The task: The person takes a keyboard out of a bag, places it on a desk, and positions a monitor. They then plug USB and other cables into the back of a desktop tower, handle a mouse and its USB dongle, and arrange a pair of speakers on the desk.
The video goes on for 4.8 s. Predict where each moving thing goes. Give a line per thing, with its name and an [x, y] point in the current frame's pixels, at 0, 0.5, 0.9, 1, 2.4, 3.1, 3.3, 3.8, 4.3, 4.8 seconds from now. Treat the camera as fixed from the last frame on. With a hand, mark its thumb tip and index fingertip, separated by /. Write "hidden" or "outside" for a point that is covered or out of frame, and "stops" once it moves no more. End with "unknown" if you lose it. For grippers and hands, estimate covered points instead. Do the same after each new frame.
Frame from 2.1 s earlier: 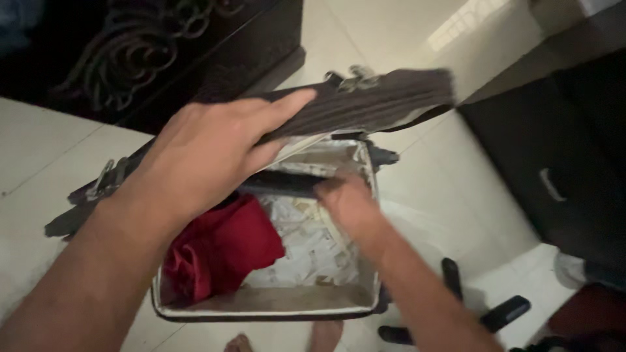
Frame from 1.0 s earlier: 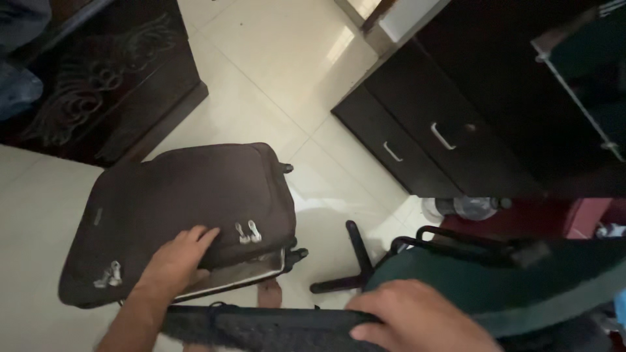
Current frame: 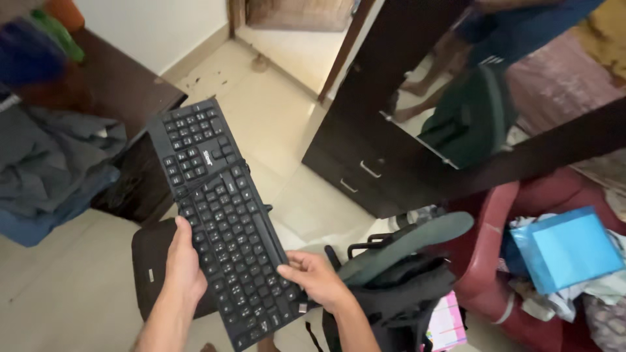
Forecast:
black wired keyboard: [227, 223] [230, 163] [250, 144] [260, 156] outside outside outside outside outside outside
left hand: [179, 217]/[205, 210] [196, 151]/[219, 159] [226, 109]/[251, 126] [240, 118]/[268, 134] outside outside outside outside outside outside
right hand: [281, 267]/[272, 260] [242, 172]/[273, 156] [265, 153]/[274, 151] [274, 166]/[286, 164] outside outside outside outside outside outside

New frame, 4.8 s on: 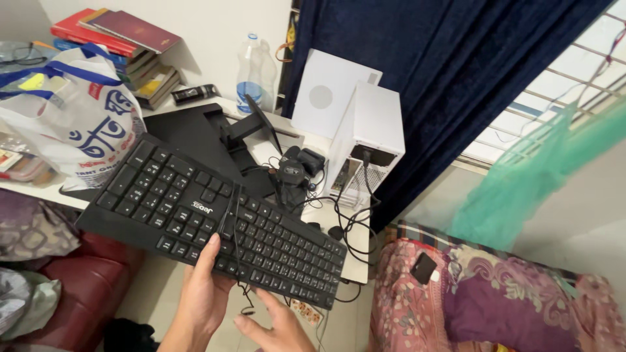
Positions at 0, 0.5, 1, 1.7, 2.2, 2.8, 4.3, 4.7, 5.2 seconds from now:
black wired keyboard: [223, 225] [187, 242] [213, 258] [205, 217] [204, 220] [216, 222] [183, 224] [175, 246] [183, 246]
left hand: [213, 240]/[227, 230] [175, 257]/[187, 248] [144, 255]/[180, 241] [174, 233]/[198, 219] [171, 234]/[193, 221] [184, 245]/[198, 231] [168, 252]/[182, 243] [133, 261]/[151, 243] [119, 259]/[144, 241]
right hand: [241, 322]/[258, 291] [293, 283]/[280, 283] [339, 223]/[330, 220] [245, 255]/[247, 239] [236, 250]/[227, 261] [251, 240]/[254, 226] [216, 249]/[204, 249] [279, 201]/[261, 207] [318, 187]/[306, 188]

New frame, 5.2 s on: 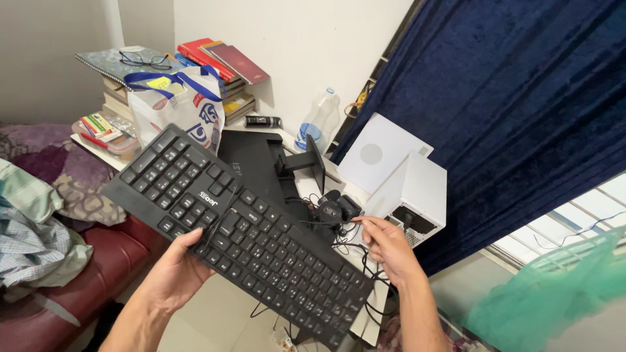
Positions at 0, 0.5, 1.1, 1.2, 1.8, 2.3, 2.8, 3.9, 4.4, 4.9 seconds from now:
black wired keyboard: [245, 238] [260, 232] [250, 192] [249, 195] [233, 226] [236, 195] [257, 174] [305, 270] [268, 275] [258, 255]
left hand: [197, 231]/[216, 224] [193, 215]/[214, 208] [235, 211]/[246, 201] [233, 214]/[247, 205] [188, 217]/[219, 209] [181, 191]/[214, 181] [205, 186]/[239, 167] [240, 220]/[247, 218] [227, 241]/[255, 245] [211, 228]/[237, 228]
right hand: [367, 223]/[355, 222] [353, 247]/[348, 243] [247, 297]/[246, 271] [239, 291]/[241, 263] [359, 202]/[349, 195] [368, 245]/[363, 245] [286, 265]/[290, 236] [341, 246]/[328, 249] [297, 263]/[294, 269] [300, 271]/[297, 287]

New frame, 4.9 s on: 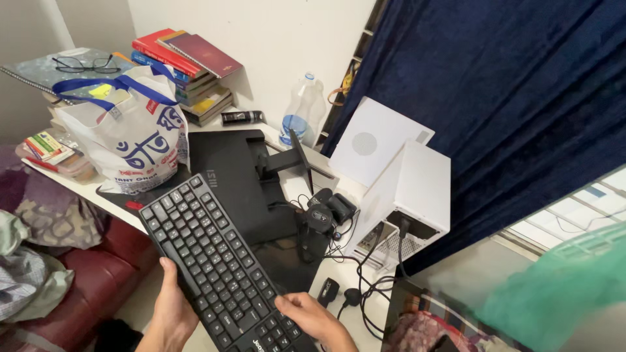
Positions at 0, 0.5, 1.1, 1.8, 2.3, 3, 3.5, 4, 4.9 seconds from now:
black wired keyboard: [225, 284] [240, 245] [244, 202] [241, 191] [230, 184] [254, 188] [265, 188] [290, 183] [340, 185]
black MSI monitor: [238, 184] [238, 184] [238, 184] [222, 186] [232, 203] [231, 191] [231, 176] [239, 168] [262, 156]
left hand: [164, 259]/[200, 252] [186, 213]/[216, 212] [204, 167]/[211, 182] [219, 186]/[199, 201] [214, 195]/[213, 205] [214, 185]/[204, 201] [219, 173]/[206, 188] [221, 147]/[214, 159] [251, 127]/[235, 124]
right hand: [277, 298]/[275, 315] [275, 245]/[268, 255] [276, 200]/[270, 222] [267, 191]/[266, 212] [254, 181]/[252, 201] [278, 185]/[270, 202] [291, 187]/[282, 205] [316, 184]/[307, 202] [364, 188]/[353, 201]

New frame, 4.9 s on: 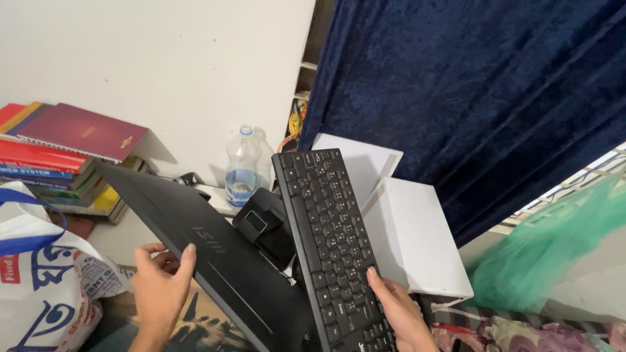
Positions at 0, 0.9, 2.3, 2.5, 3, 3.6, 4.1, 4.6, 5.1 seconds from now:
black wired keyboard: [337, 269] [355, 266] [372, 261] [373, 259] [352, 269] [326, 271] [273, 280] [218, 349] outside
black MSI monitor: [220, 259] [231, 235] [231, 204] [235, 197] [234, 190] [230, 192] [227, 186] stops
left hand: [193, 248]/[166, 248] [229, 254]/[232, 209] [266, 171]/[238, 167] [265, 161]/[243, 156] [264, 155]/[243, 146] [247, 159]/[230, 128] [174, 265]/[213, 257] [128, 348]/[165, 323] outside
right hand: [373, 270]/[358, 280] [391, 274]/[379, 271] [411, 279]/[392, 277] [414, 280]/[395, 279] [397, 284]/[382, 290] [373, 278]/[358, 289] [315, 269]/[306, 291] [250, 325]/[261, 336] outside

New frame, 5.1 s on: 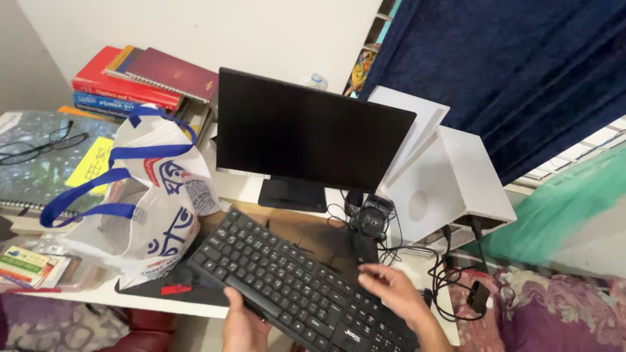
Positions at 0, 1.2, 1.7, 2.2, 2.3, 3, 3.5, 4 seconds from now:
black wired keyboard: [301, 291] [309, 211] [285, 234] [265, 261] [259, 256] [260, 245] [260, 241] [262, 232]
left hand: [228, 290]/[252, 278] [245, 197]/[271, 194] [234, 233]/[254, 223] [215, 249]/[238, 244] [213, 249]/[233, 242] [239, 266]/[249, 256] [244, 261]/[253, 249] [246, 251]/[254, 247]
right hand: [364, 280]/[363, 272] [347, 179]/[351, 199] [341, 204]/[336, 212] [408, 223]/[405, 207] [406, 230]/[404, 208] [365, 261]/[361, 242] [371, 274]/[365, 259] [376, 287]/[369, 273]

